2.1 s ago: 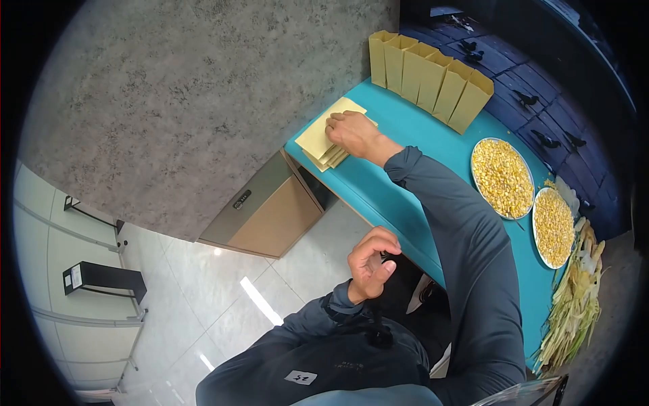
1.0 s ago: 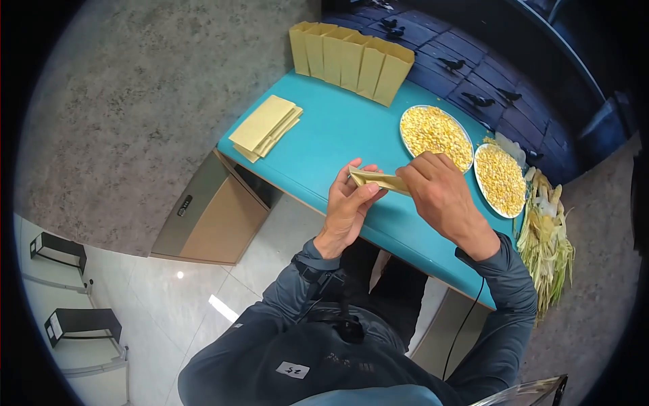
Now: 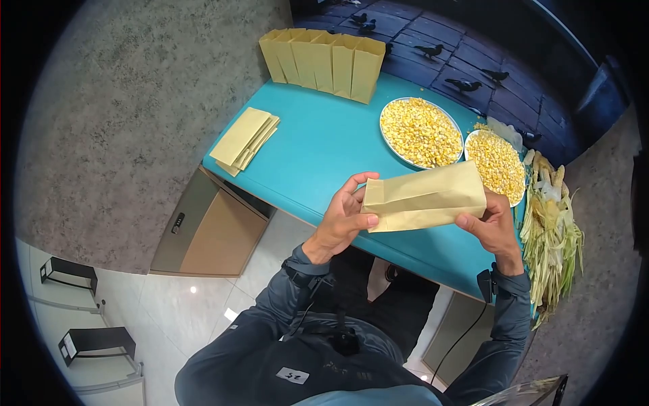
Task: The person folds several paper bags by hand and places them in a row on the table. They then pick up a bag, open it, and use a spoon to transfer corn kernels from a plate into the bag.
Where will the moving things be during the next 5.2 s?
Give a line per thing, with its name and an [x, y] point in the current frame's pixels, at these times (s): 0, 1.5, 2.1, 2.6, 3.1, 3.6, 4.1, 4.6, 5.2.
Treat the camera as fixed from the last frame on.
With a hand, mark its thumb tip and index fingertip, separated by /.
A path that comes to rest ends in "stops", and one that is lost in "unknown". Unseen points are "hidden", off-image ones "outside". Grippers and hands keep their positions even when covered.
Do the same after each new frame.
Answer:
tan paper bag: [424, 198] [421, 209] [414, 200] [414, 205] [424, 197] [417, 204] [429, 199] [308, 82] [262, 84]
left hand: [377, 222]/[378, 175] [366, 209]/[374, 171] [372, 233]/[359, 164] [358, 192]/[378, 180] [357, 191]/[369, 168] [380, 212]/[367, 167] [365, 208]/[361, 188] [328, 183]/[316, 160] [334, 193]/[321, 158]
right hand: [457, 220]/[452, 204] [460, 208]/[438, 206] [450, 208]/[436, 202] [437, 238]/[432, 213] [462, 183]/[446, 182] [418, 202]/[430, 195] [433, 203]/[441, 201] [296, 53]/[306, 48] [245, 68]/[246, 68]

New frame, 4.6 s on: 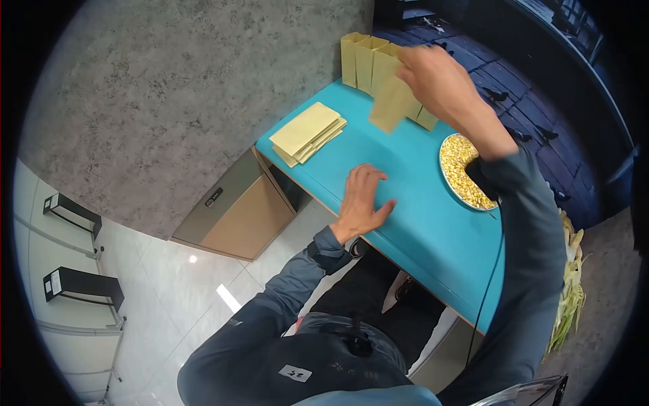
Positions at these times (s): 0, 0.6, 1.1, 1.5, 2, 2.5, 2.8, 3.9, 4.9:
tan paper bag: [394, 98] [335, 83] [337, 82] [338, 79] stops
tan paper bag: [305, 128] [305, 128] [305, 128] [305, 128] [303, 128] [305, 130] [372, 136] [471, 269] [468, 271]
left hand: [389, 199]/[384, 176] [394, 211]/[390, 175] [393, 211]/[389, 177] [395, 210]/[389, 178] [393, 211]/[389, 179] [391, 210]/[387, 192] [365, 184]/[369, 175] [454, 280]/[460, 227] [453, 280]/[463, 222]
right hand: [404, 72]/[412, 71] [328, 63]/[328, 64] [329, 63]/[330, 62] [334, 59]/[335, 50] [314, 117]/[333, 108] [326, 118]/[336, 111] [406, 134]/[408, 136] [485, 297]/[483, 292] [468, 315]/[470, 297]

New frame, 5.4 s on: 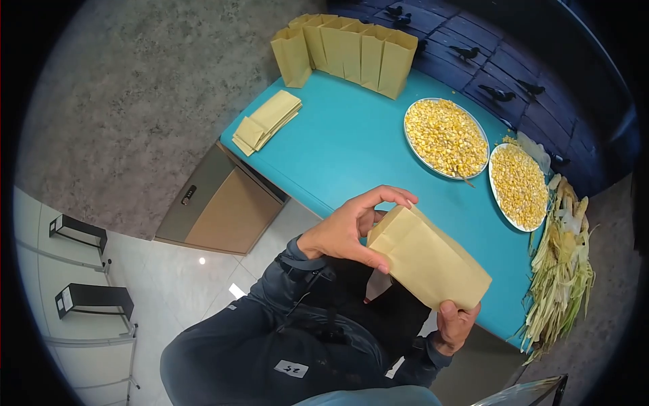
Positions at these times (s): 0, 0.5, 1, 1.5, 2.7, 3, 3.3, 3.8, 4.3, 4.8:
tan paper bag: [429, 259] [429, 259] [430, 251] [414, 259] [427, 247] [429, 241] [420, 246] [419, 242] [417, 247] [428, 233]
left hand: [387, 275]/[409, 204] [391, 232]/[411, 203] [385, 244]/[405, 187] [375, 253]/[403, 184] [385, 244]/[402, 192] [380, 256]/[400, 194] [382, 242]/[397, 200] [384, 242]/[403, 184] [375, 288]/[408, 207] [385, 265]/[403, 185]
right hand: [443, 308]/[448, 282] [417, 304]/[430, 280] [439, 290]/[448, 267] [413, 311]/[420, 293] [443, 281]/[441, 257] [452, 281]/[447, 251] [448, 274]/[441, 249] [427, 292]/[432, 262] [465, 248]/[449, 236] [469, 251]/[455, 235]

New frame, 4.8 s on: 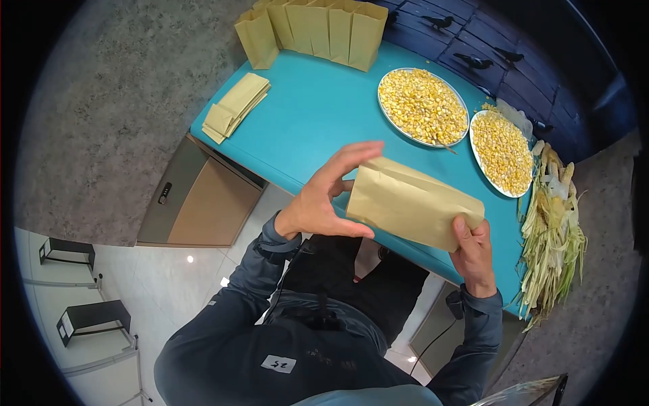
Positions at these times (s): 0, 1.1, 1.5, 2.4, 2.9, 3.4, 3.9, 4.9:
tan paper bag: [414, 203] [414, 189] [405, 215] [407, 209] [410, 178] [390, 154] [289, 43] [273, 40]
left hand: [371, 241]/[382, 154] [364, 205]/[375, 114] [380, 217]/[385, 142] [355, 171]/[385, 149] [362, 158]/[369, 137] [317, 129]/[340, 119] [317, 138]/[311, 122] [319, 147]/[313, 129]
right hand: [459, 219]/[442, 204] [447, 230]/[439, 216] [450, 259]/[427, 212] [439, 254]/[423, 223] [431, 235]/[436, 215] [431, 166]/[435, 155] [282, 30]/[283, 26] [261, 22]/[259, 20]

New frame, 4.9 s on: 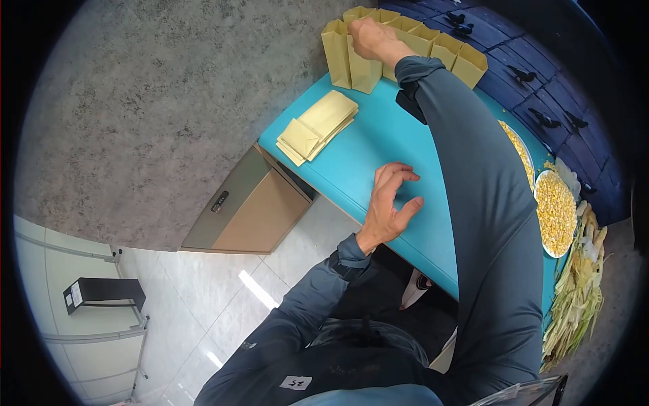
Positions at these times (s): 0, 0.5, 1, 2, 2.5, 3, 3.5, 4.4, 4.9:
tan paper bag: [318, 124] [318, 124] [314, 124] [500, 236] [508, 249] [510, 252] [509, 266] [503, 260] [500, 256]
left hand: [421, 203]/[415, 181] [412, 200]/[410, 190] [344, 197]/[355, 201] [471, 258]/[498, 213] [465, 264]/[496, 210] [478, 254]/[491, 191] [474, 277]/[497, 201] [487, 251]/[494, 209] [475, 278]/[496, 210]
right hand: [359, 39]/[355, 35] [313, 92]/[325, 82] [310, 139]/[320, 130] [510, 266]/[533, 244] [525, 280]/[529, 275] [541, 264]/[535, 256] [529, 285]/[522, 265] [538, 277]/[518, 262] [531, 275]/[516, 254]

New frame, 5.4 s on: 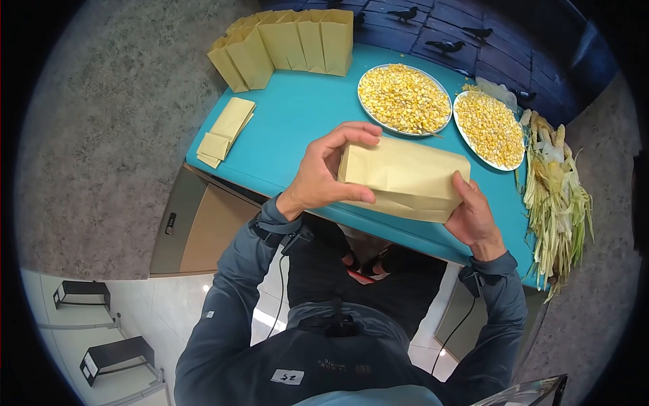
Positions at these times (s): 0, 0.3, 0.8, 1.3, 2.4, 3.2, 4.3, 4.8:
left hand: [369, 211]/[378, 143] [364, 184]/[367, 119] [348, 132]/[373, 137] [344, 144]/[364, 131] [358, 193]/[359, 119] [358, 200]/[371, 143] [356, 186]/[354, 126] [365, 227]/[378, 151]
right hand: [455, 174]/[427, 167] [457, 178]/[430, 171] [428, 211]/[416, 191] [447, 188]/[421, 183] [452, 177]/[426, 173] [453, 183]/[427, 175] [436, 203]/[421, 179] [445, 187]/[426, 177]

